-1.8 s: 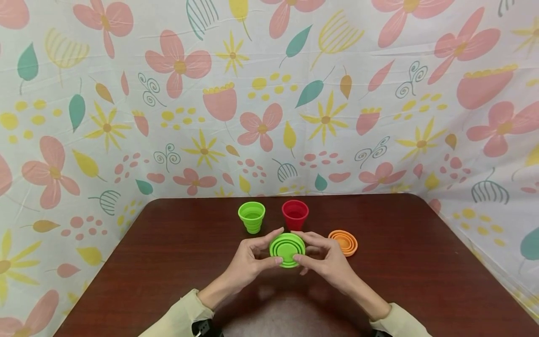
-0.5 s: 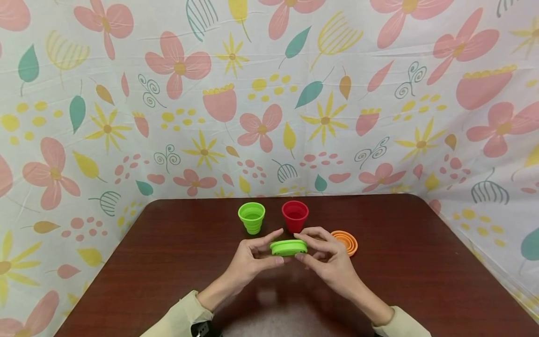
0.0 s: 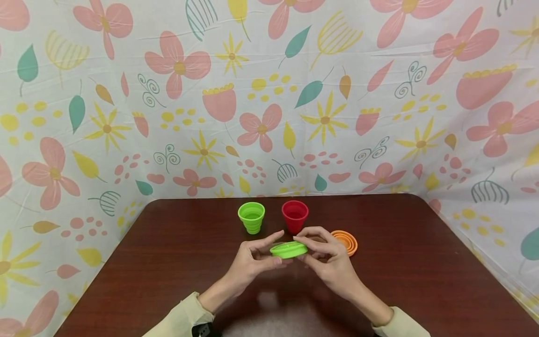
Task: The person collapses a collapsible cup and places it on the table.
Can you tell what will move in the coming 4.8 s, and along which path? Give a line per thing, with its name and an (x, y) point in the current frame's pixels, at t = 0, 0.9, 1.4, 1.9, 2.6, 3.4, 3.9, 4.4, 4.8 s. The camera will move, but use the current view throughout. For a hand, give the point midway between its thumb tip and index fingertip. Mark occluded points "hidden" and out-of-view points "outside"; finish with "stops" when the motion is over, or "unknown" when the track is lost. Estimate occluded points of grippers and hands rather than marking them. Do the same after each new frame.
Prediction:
green collapsible cup: (289, 249) (287, 248) (286, 249) (283, 248) (277, 245) (275, 247) stops
left hand: (292, 246) (291, 246) (291, 248) (289, 248) (282, 244) (271, 246) (268, 247) stops
right hand: (304, 248) (301, 248) (301, 248) (294, 249) (286, 244) (284, 245) stops

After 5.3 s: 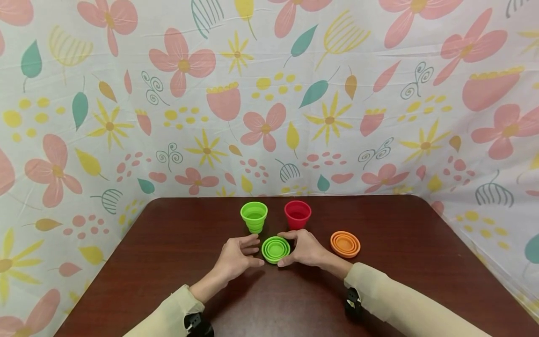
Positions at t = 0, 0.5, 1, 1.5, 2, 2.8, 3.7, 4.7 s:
right hand: (286, 249) (287, 249) (290, 249) (294, 253) (301, 260) (305, 262) (282, 230) (271, 210)

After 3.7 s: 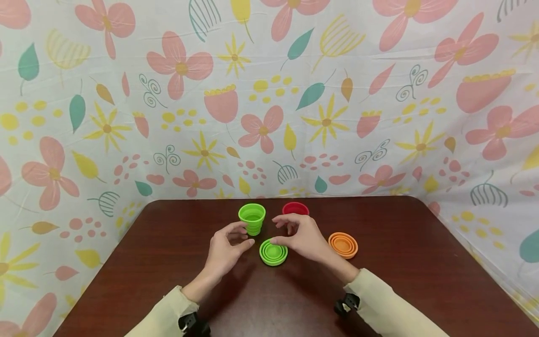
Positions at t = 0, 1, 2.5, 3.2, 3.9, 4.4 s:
green collapsible cup: (252, 218) (252, 218) (252, 218) (259, 221) (268, 228) (272, 235)
left hand: (259, 233) (253, 214) (254, 214) (261, 216) (269, 223) (274, 230)
right hand: (280, 231) (269, 212) (268, 214) (275, 217) (284, 224) (290, 230)

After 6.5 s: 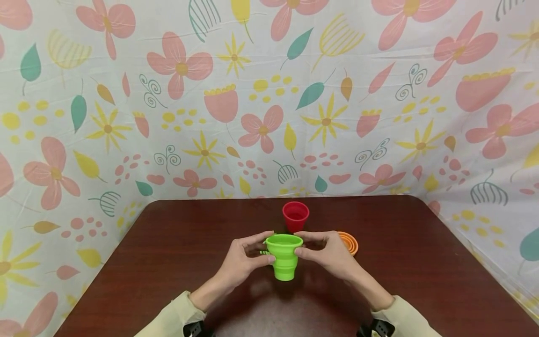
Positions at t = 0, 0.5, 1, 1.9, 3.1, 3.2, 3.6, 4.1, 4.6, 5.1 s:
green collapsible cup: (285, 256) (285, 260) (285, 261) (284, 260) (285, 258) (285, 257) (285, 252) (283, 249) stops

